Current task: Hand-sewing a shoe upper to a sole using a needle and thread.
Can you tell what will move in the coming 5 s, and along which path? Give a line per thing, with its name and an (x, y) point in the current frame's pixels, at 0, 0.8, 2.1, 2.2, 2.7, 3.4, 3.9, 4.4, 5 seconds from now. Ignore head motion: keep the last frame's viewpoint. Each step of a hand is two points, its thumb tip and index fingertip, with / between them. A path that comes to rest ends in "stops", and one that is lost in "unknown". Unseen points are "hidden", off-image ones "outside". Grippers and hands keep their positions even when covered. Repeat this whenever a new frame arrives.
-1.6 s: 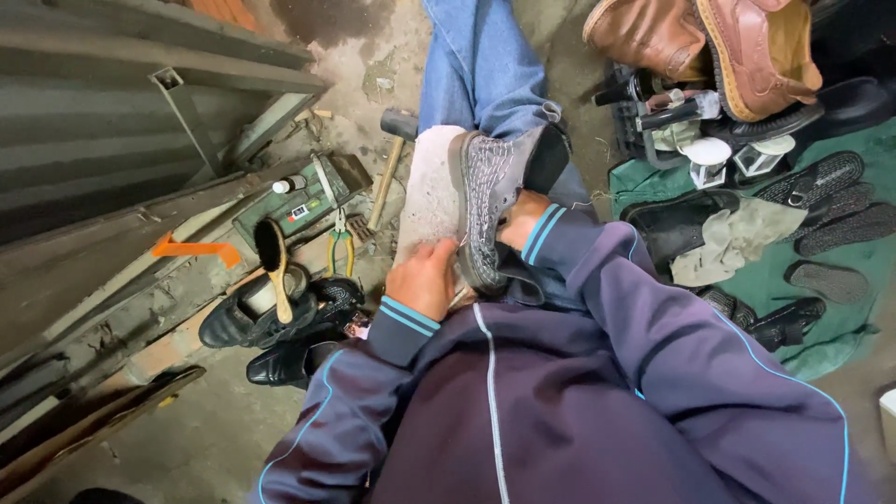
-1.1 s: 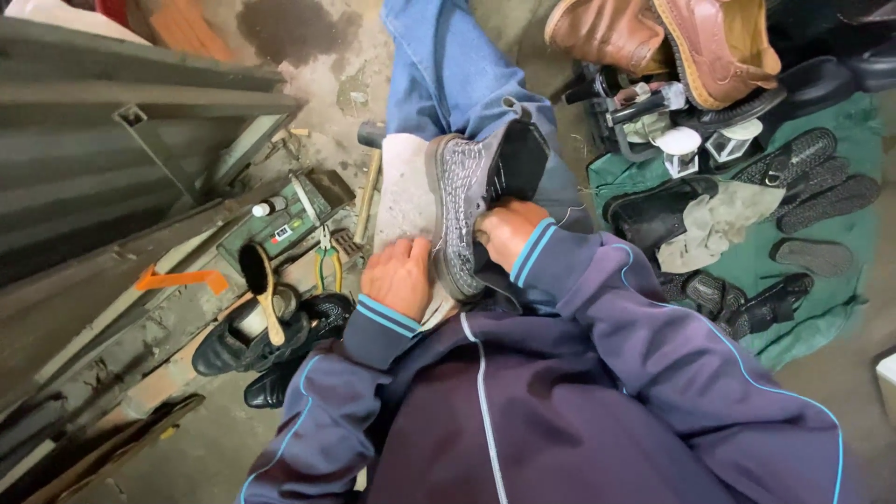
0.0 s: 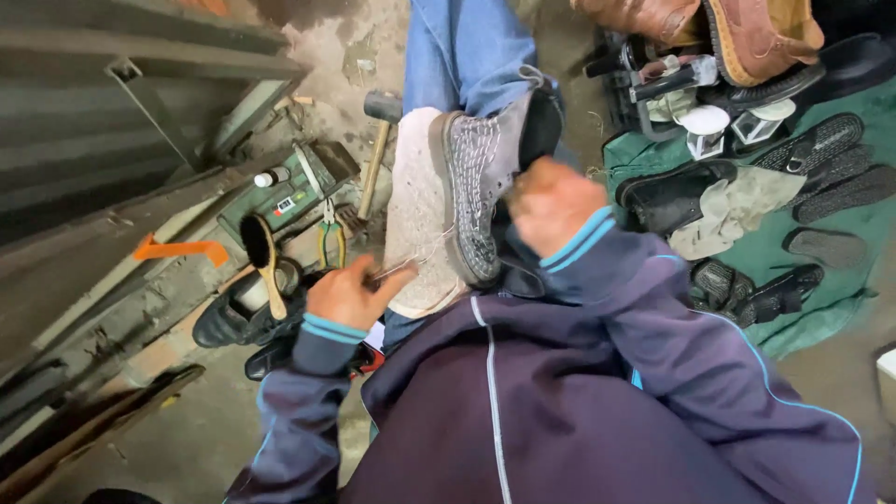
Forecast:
grey ankle boot with white stitching: (486, 175) (506, 173) stops
sewing awl needle: (389, 272) (425, 244) (446, 278) (442, 276) (437, 264) (435, 268) hidden hidden hidden
white sewing thread: (434, 241) (566, 192) (568, 192) (571, 191) (568, 185) (575, 199) (538, 211) (541, 223) (550, 229)
left hand: (411, 273)/(374, 284) (448, 238)/(433, 256) (454, 286)/(435, 304) (454, 285)/(432, 294) (419, 268)/(429, 262) (438, 271)/(441, 262) (444, 277)/(433, 296) (480, 261)/(444, 266) (477, 256)/(450, 278)
right hand: (516, 191)/(529, 195) (468, 241)/(503, 232) (464, 239)/(497, 233) (465, 240)/(495, 229) (540, 214)/(535, 219) (634, 181)/(657, 204) (551, 213)/(550, 204) (575, 228)/(578, 240) (583, 191)/(589, 215)

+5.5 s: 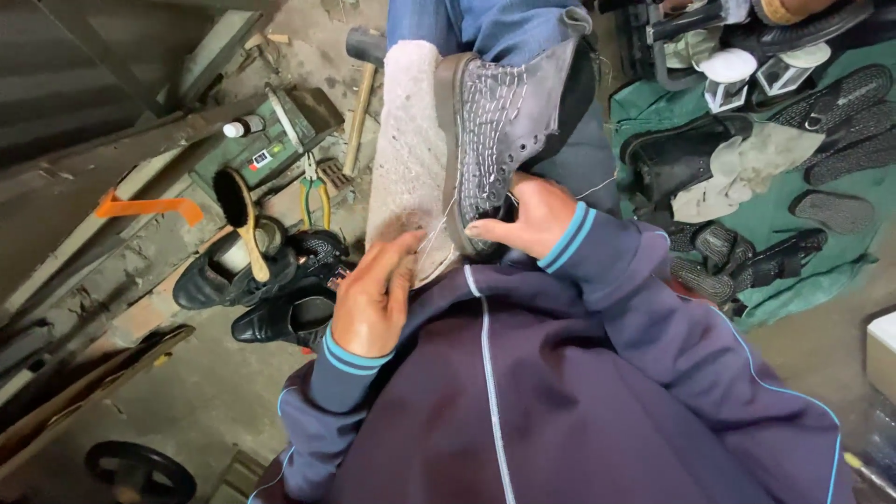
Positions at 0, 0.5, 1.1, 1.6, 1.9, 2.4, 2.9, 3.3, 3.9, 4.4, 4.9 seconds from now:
grey ankle boot with white stitching: (504, 133) (503, 132) (499, 135) (491, 138) (493, 140) (495, 134) (498, 132) (500, 131) (498, 128) (483, 146) (483, 146)
sewing awl needle: (430, 238) (438, 224) (433, 230) (441, 223) (447, 220) (450, 218) (453, 214) (449, 219) (447, 209) (428, 220) (431, 207)
white sewing thread: (594, 189) (594, 189) (594, 189) (594, 189) (594, 189) (594, 189) (594, 189) (594, 189) (594, 189) (563, 195) (512, 192)
left hand: (405, 261)/(424, 233) (415, 268)/(429, 237) (406, 271)/(429, 241) (422, 270)/(443, 229) (425, 266)/(448, 226) (423, 258)/(449, 221) (435, 258)/(458, 219) (439, 260)/(459, 217) (435, 239)/(447, 211) (424, 233)/(420, 225) (415, 223)/(421, 216)
right hand: (473, 227)/(486, 188) (452, 224)/(494, 207) (451, 227)/(495, 215) (454, 227)/(485, 221) (461, 226)/(487, 221) (466, 223)/(489, 217) (466, 221)/(493, 222) (468, 217)/(495, 211) (466, 212)/(489, 202) (622, 156)/(632, 168) (532, 186)/(532, 189)

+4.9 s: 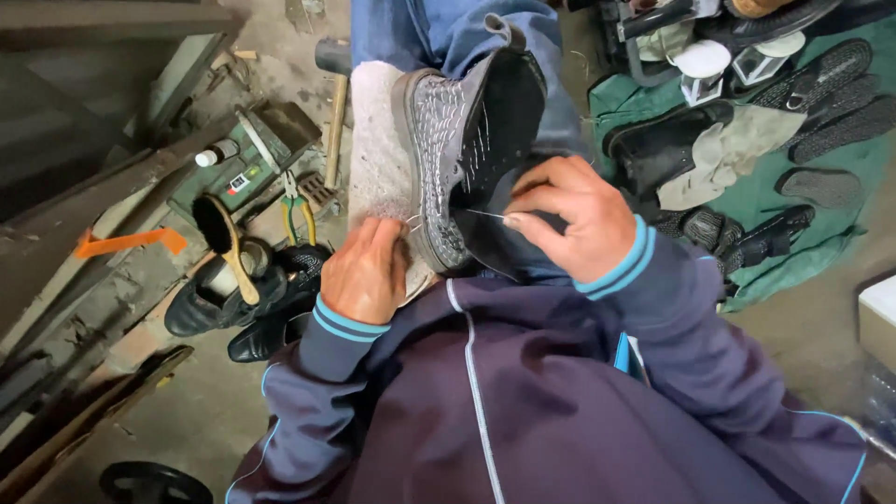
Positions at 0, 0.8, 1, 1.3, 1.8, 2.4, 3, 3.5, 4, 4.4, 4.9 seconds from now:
grey ankle boot with white stitching: (459, 157) (464, 152) (468, 152) (467, 152) (471, 151) (459, 159) (469, 157) (469, 157) (480, 156) (476, 155) (473, 154)
sewing awl needle: (412, 230) (409, 223) (409, 221) (411, 222) (414, 231) (369, 260) (360, 251) (361, 256) (392, 239) (400, 269) (401, 267)
white sewing thread: (490, 214) (567, 162) (569, 159) (569, 163) (577, 168) (400, 244) (520, 196) (531, 192) (553, 187) (550, 186) (541, 186)
left hand: (397, 246)/(402, 239) (409, 227)/(392, 238) (410, 228)/(393, 238) (411, 229)/(397, 238) (416, 238)/(400, 248) (401, 264)/(355, 279) (367, 257)/(363, 268) (383, 259)/(379, 264) (402, 230)/(406, 214) (413, 273)/(406, 269) (389, 284)/(375, 321)
right hand: (508, 209)/(509, 212) (455, 191)/(472, 191) (461, 198)/(473, 189) (425, 192)/(444, 187) (479, 195)/(491, 197) (457, 200)/(487, 209) (557, 136)/(593, 157) (605, 116)/(629, 132) (443, 221)/(488, 219) (416, 213)/(472, 200) (419, 211)/(464, 198)

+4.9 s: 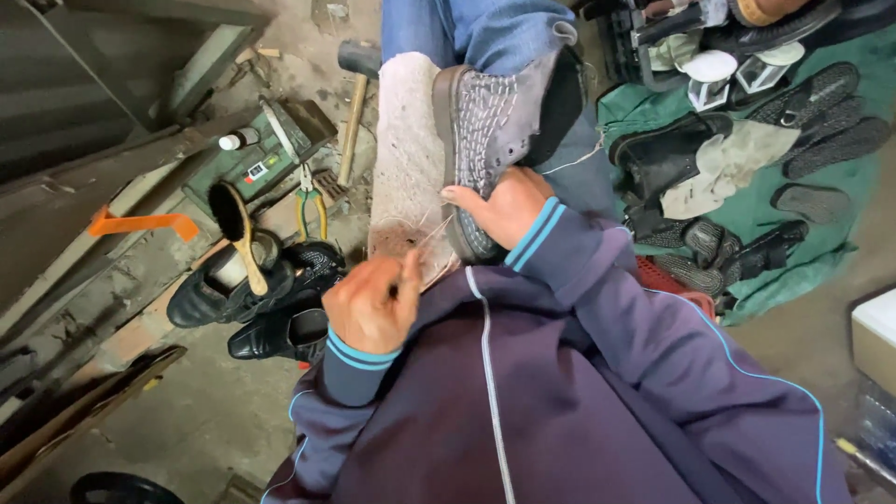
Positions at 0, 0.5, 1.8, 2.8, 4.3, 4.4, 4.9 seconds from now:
sewing awl needle: (428, 241) (433, 235) (435, 234) (383, 245) hidden hidden hidden
white sewing thread: (571, 162) (436, 206) (560, 177) (568, 162) (522, 165) (597, 158) (519, 205)
left hand: (416, 256)/(399, 294) (417, 233)/(405, 203) (405, 238)/(419, 220) (394, 247)/(381, 252) (462, 250)/(449, 267) (468, 237)/(474, 257) (436, 243)/(417, 249)
right hand: (446, 190)/(487, 184) (528, 210)/(525, 185) (599, 172)/(616, 166) (674, 121)/(701, 147) (534, 183)/(517, 175) (529, 193)/(518, 188) (526, 208)/(543, 212)

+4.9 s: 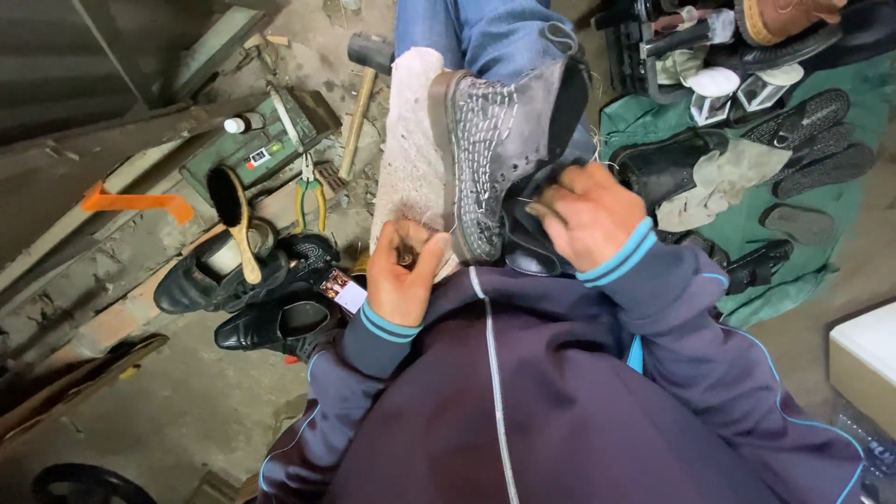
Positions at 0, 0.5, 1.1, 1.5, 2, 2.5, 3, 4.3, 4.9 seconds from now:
grey ankle boot with white stitching: (501, 146) (509, 136) (522, 142) (524, 130) (521, 135) (517, 137) stops
sewing awl needle: hidden hidden hidden hidden (436, 220) (440, 224) (443, 229) (456, 225) (457, 226)
white sewing thread: (528, 200) (532, 191) (452, 222) (455, 220) (447, 213) (555, 199) stops
left hand: (443, 235)/(423, 240) (473, 228)/(445, 178) (460, 232)/(424, 228) (465, 218)/(428, 236) (452, 218)/(431, 219) (419, 266)/(433, 239) (418, 266)/(438, 243) (424, 264)/(456, 234) (428, 258)/(460, 224)
right hand: (534, 205)/(550, 209) (558, 160)/(549, 166) (521, 184)/(547, 189) (515, 195)/(542, 197) (537, 165)/(556, 194) (474, 234)/(482, 201) (477, 241)/(488, 210) (469, 244)/(509, 251) (470, 240)/(508, 245)

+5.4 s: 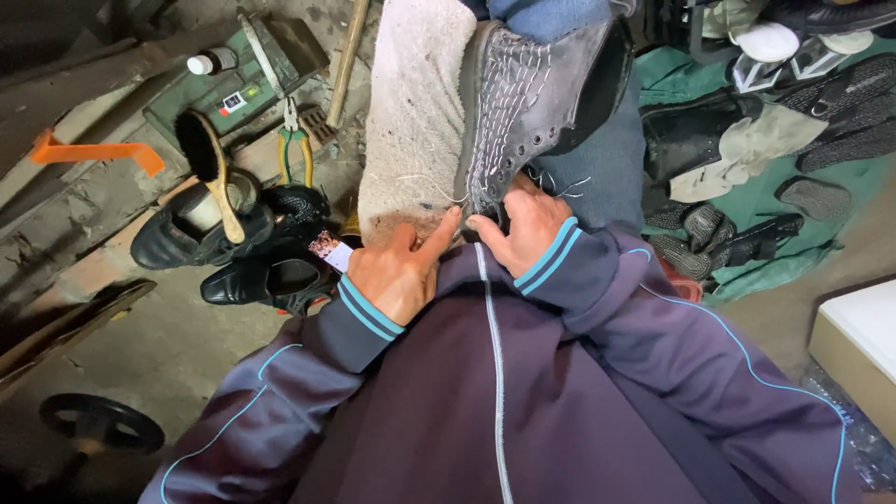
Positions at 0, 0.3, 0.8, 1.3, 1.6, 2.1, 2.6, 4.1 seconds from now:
grey ankle boot with white stitching: (532, 104) (534, 103) (535, 101) (529, 98) (523, 97) (515, 114) stops
white sewing thread: (568, 189) (568, 189) (568, 189) (568, 189) (568, 189) (592, 158) (539, 182) (545, 166)
left hand: (424, 255)/(462, 212) (426, 251)/(463, 209) (433, 242)/(467, 201) (433, 234)/(469, 194) (434, 232)/(463, 199) (409, 228)/(437, 200) (407, 221)/(437, 198) (419, 221)/(438, 197)
right hand: (470, 218)/(510, 223) (474, 219)/(512, 223) (474, 219)/(511, 221) (468, 221)/(510, 224) (468, 216)/(510, 215) (729, 135)/(737, 128) (557, 183)/(559, 186) (608, 155)/(594, 150)

